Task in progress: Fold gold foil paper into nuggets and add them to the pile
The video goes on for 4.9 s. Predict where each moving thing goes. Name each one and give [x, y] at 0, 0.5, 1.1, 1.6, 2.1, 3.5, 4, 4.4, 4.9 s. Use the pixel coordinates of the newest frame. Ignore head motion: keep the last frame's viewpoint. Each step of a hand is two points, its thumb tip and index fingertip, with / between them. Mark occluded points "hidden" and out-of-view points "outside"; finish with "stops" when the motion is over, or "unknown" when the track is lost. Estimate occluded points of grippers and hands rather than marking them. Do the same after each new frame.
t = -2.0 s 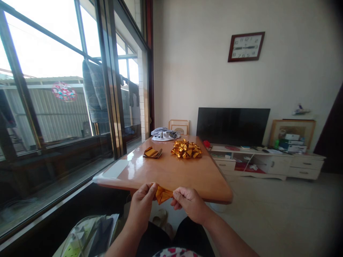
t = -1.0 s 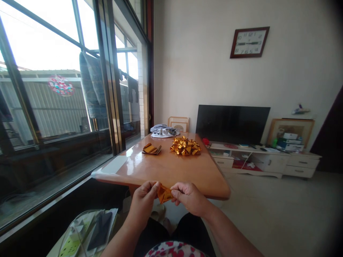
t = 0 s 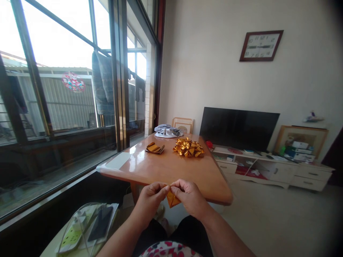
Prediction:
folded gold foil paper: [173, 198] [173, 200] [174, 205] [174, 219] [169, 205] [169, 205] [168, 205] [169, 208] [166, 208]
left hand: [171, 188]/[170, 195] [170, 189]/[165, 192] [168, 192]/[168, 192] [169, 202]/[172, 195] [168, 192]/[168, 194] [169, 190]/[169, 193] [171, 191]/[170, 194] [171, 193]/[170, 196] [170, 189]/[167, 197]
right hand: [172, 188]/[170, 191] [173, 190]/[172, 193] [173, 194]/[173, 199] [172, 206]/[168, 207] [174, 191]/[172, 196] [173, 190]/[173, 198] [173, 192]/[175, 200] [174, 193]/[176, 201] [170, 194]/[172, 202]

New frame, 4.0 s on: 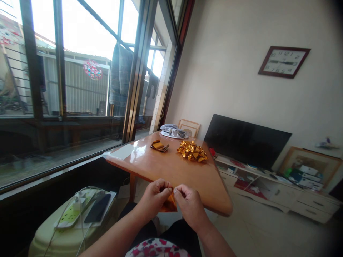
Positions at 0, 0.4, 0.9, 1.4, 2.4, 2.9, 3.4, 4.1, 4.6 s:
folded gold foil paper: [170, 203] [170, 206] [168, 205] [170, 200] [173, 188] [167, 196] [168, 197] [170, 202] [169, 203]
left hand: [174, 190]/[172, 192] [174, 191]/[172, 194] [174, 187]/[169, 194] [170, 185]/[171, 190] [171, 190]/[173, 189] [168, 183]/[169, 188] [169, 184]/[166, 192] [173, 190]/[170, 197] [173, 189]/[171, 198]
right hand: [176, 191]/[176, 199] [176, 192]/[178, 200] [173, 192]/[174, 200] [176, 189]/[177, 196] [180, 184]/[173, 192] [173, 193]/[174, 202] [173, 196]/[174, 204] [177, 190]/[176, 194] [177, 190]/[177, 194]

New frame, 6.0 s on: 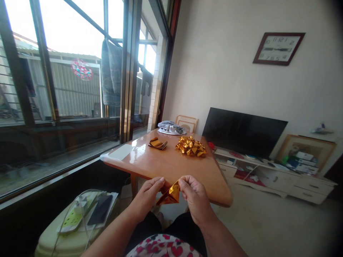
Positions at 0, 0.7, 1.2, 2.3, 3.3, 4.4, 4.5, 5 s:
folded gold foil paper: [171, 194] [175, 188] [173, 185] [171, 187] stops
left hand: [166, 178]/[173, 191] [174, 194]/[173, 194] [172, 189]/[171, 185] [171, 187]/[169, 182] [168, 183]/[167, 184] [168, 184]/[167, 182] [169, 185]/[167, 183] [168, 182]/[167, 187]
right hand: [181, 180]/[181, 186] [188, 177]/[189, 184] [186, 182]/[188, 173] [178, 184]/[180, 183] [180, 187]/[177, 185] [180, 191]/[177, 191] [179, 191]/[176, 192] [176, 192]/[173, 194]

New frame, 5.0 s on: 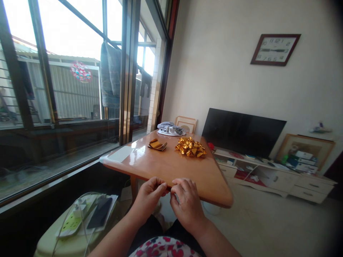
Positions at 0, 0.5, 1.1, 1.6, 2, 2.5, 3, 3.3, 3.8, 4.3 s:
folded gold foil paper: [169, 188] [171, 186] [171, 183] [170, 180] [169, 180] [170, 180] stops
left hand: [168, 184]/[167, 189] [165, 182]/[164, 186] [168, 189]/[169, 189] [165, 183]/[164, 177] [165, 182]/[163, 177] [166, 184]/[165, 178] [166, 185]/[167, 178] stops
right hand: [176, 194]/[173, 196] [180, 185]/[181, 184] [178, 185]/[173, 182] [178, 181]/[174, 177] [178, 182]/[177, 175] [178, 183]/[175, 176] [179, 185]/[174, 178] [178, 185]/[173, 178] [177, 186]/[173, 179] [177, 186]/[175, 181]

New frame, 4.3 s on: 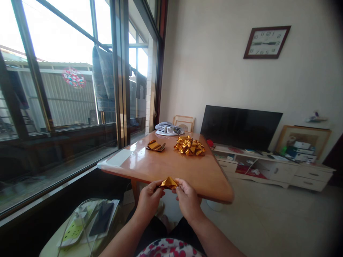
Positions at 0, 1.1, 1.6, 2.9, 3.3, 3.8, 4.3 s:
folded gold foil paper: [169, 183] [167, 183] [165, 183] [159, 181] [159, 183] [162, 183] [170, 184]
left hand: [165, 188]/[167, 181] [164, 186]/[166, 181] [162, 185]/[164, 181] [158, 186]/[159, 182] [158, 188]/[160, 183] [161, 188]/[163, 183] [165, 187]/[167, 182]
right hand: [177, 187]/[174, 181] [175, 187]/[172, 187] [174, 185]/[171, 185] [166, 191]/[161, 186] [165, 195]/[160, 189] [170, 195]/[165, 191] [179, 182]/[178, 184]

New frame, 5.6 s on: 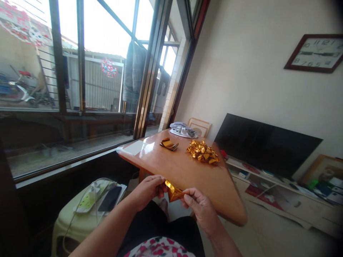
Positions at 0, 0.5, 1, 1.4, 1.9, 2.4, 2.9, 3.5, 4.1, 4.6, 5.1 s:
folded gold foil paper: [174, 191] [178, 189] [179, 190] [179, 190] [182, 189] [183, 191] [182, 191] [179, 190] [176, 186] [175, 185] [175, 188]
left hand: [166, 178]/[168, 186] [168, 182]/[170, 176] [171, 183]/[172, 178] [170, 183]/[172, 179] [175, 186]/[175, 184] [176, 188]/[175, 185] [175, 186]/[175, 182] [173, 183]/[168, 181] [170, 181]/[167, 180] [170, 178]/[168, 180] [170, 178]/[171, 181]
right hand: [187, 196]/[184, 195] [190, 195]/[189, 193] [190, 195]/[189, 193] [190, 195]/[190, 194] [191, 194]/[189, 195] [190, 195]/[188, 194] [191, 194]/[192, 192] [192, 194]/[189, 194] [185, 202]/[182, 197] [184, 203]/[180, 197] [182, 203]/[176, 200]

